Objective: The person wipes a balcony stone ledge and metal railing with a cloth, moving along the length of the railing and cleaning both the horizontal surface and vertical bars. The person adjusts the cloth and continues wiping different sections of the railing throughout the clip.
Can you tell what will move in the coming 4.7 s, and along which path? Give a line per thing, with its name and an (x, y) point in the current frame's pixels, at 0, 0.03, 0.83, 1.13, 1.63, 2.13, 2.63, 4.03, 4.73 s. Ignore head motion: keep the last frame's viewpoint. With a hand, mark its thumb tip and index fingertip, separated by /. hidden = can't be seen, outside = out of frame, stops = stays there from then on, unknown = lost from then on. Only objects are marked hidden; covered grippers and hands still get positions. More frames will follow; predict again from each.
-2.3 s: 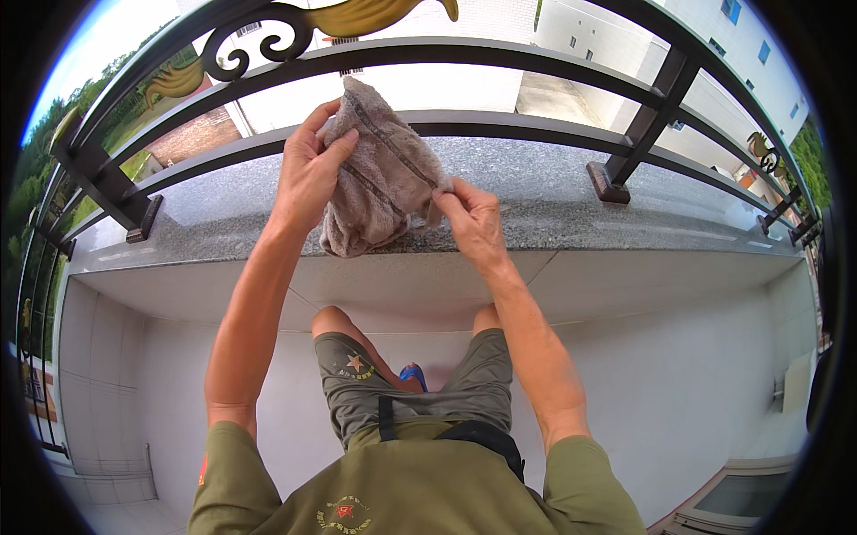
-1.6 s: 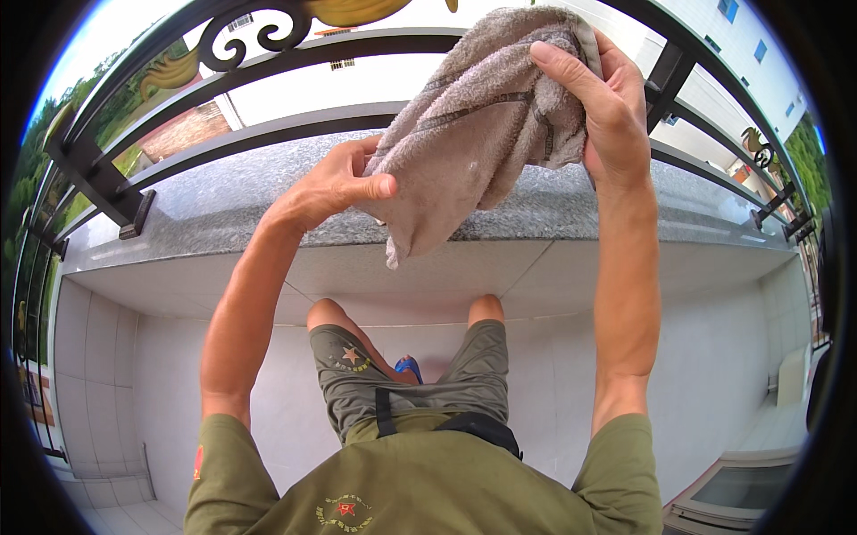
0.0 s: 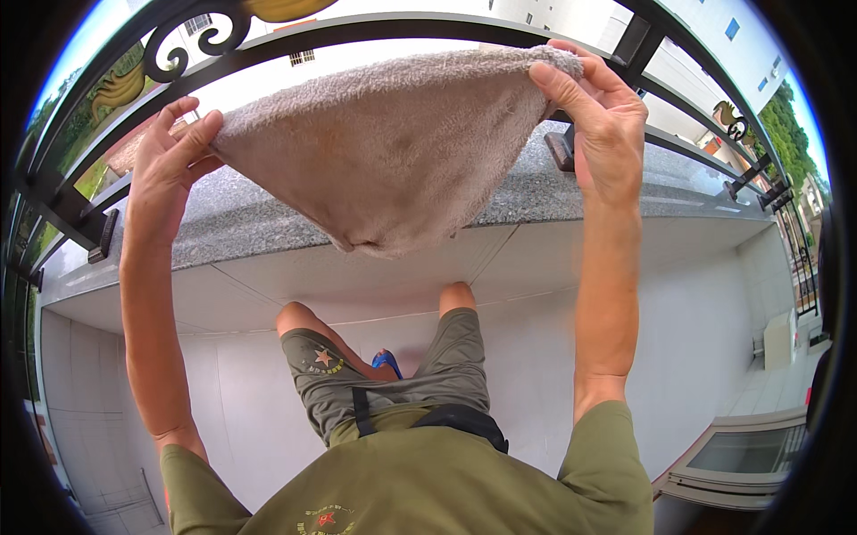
gray-beige cleaning cloth: (391, 144) (381, 144) (361, 99) (365, 187) (370, 189) (393, 171) (514, 188) (305, 141) (517, 131)
left hand: (214, 125)/(208, 112) (201, 112)/(205, 100) (180, 41)/(189, 22) (250, 231)/(258, 216) (305, 192)/(294, 157) (354, 207)/(353, 200) (353, 237)/(364, 207) (198, 218)/(198, 212) (205, 218)/(204, 209)
right hand: (524, 70)/(528, 57) (536, 65)/(539, 51) (524, 5)/outside (512, 191)/(517, 175) (445, 190)/(451, 151) (478, 140)/(493, 142) (500, 185)/(505, 176) (280, 136)/(277, 117) (509, 117)/(514, 96)

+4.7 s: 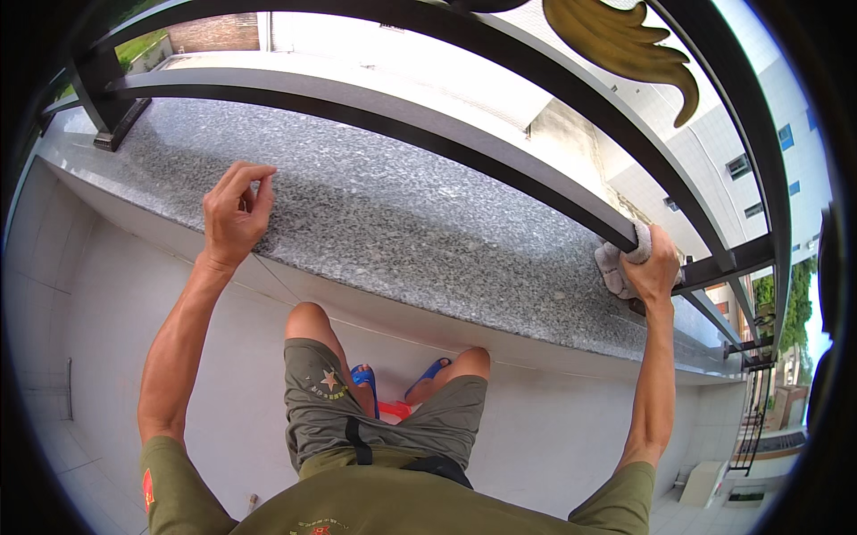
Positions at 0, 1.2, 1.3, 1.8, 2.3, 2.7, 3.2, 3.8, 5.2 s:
gray-beige cleaning cloth: (621, 261) (543, 206) (593, 231) (644, 269) (636, 322) (739, 275) (631, 287) (746, 274) (707, 278)
left hand: (262, 181)/(268, 171) (230, 167)/(234, 161) (227, 166)/(231, 160) (223, 164)/(227, 156) (225, 165)/(229, 157) (222, 168)/(226, 159) (227, 166)/(229, 159) (231, 165)/(234, 158) (230, 168)/(234, 164)
right hand: (621, 243)/(637, 229) (528, 183)/(544, 167) (582, 211)/(599, 194) (644, 296)/(664, 262) (645, 330)/(646, 312) (747, 263)/(764, 260) (625, 297)/(649, 278) (724, 256)/(749, 247) (689, 301)/(706, 295)

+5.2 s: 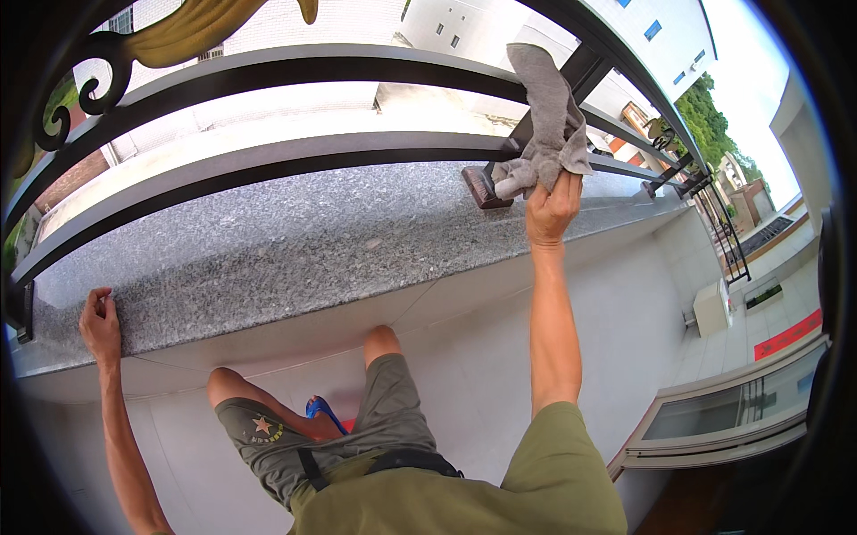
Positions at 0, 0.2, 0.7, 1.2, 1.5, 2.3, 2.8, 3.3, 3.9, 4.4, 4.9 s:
gray-beige cleaning cloth: (549, 134) (558, 186) (512, 199) (497, 194) (474, 186) (523, 215) (333, 231) (255, 232) outside hidden (134, 97)
left hand: (103, 296)/(104, 291) (102, 298)/(103, 292) (101, 298)/(102, 291) (100, 300)/(101, 293) (100, 297)/(100, 291) (105, 297)/(105, 288) (107, 295)/(108, 289) (117, 292)/(117, 286) stops
right hand: (543, 168)/(559, 150) (541, 191)/(552, 185) (524, 165)/(516, 164) (466, 198)/(473, 169) (442, 168)/(445, 156) (494, 224)/(502, 212) (340, 233)/(334, 200) (252, 240)/(250, 221) outside unknown

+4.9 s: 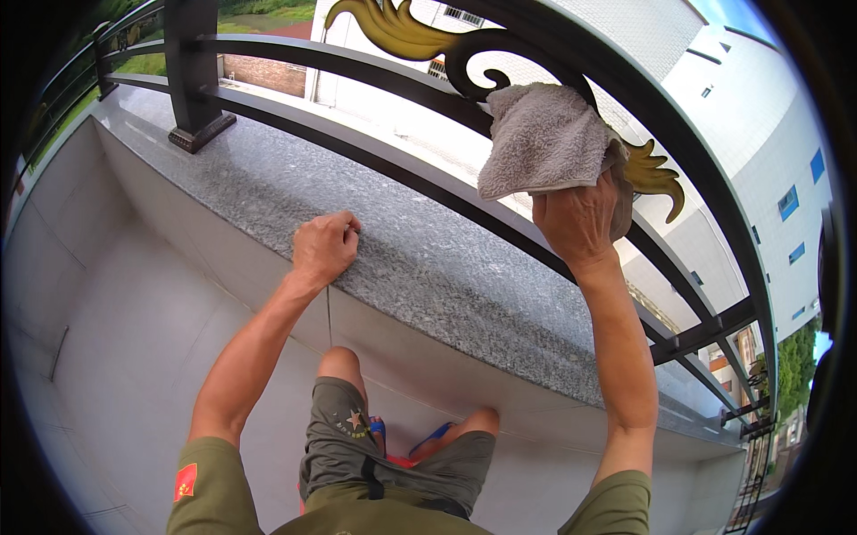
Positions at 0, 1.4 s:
gray-beige cleaning cloth: (549, 144) (531, 130)
right hand: (523, 166)/(529, 140) (499, 164)/(507, 123)

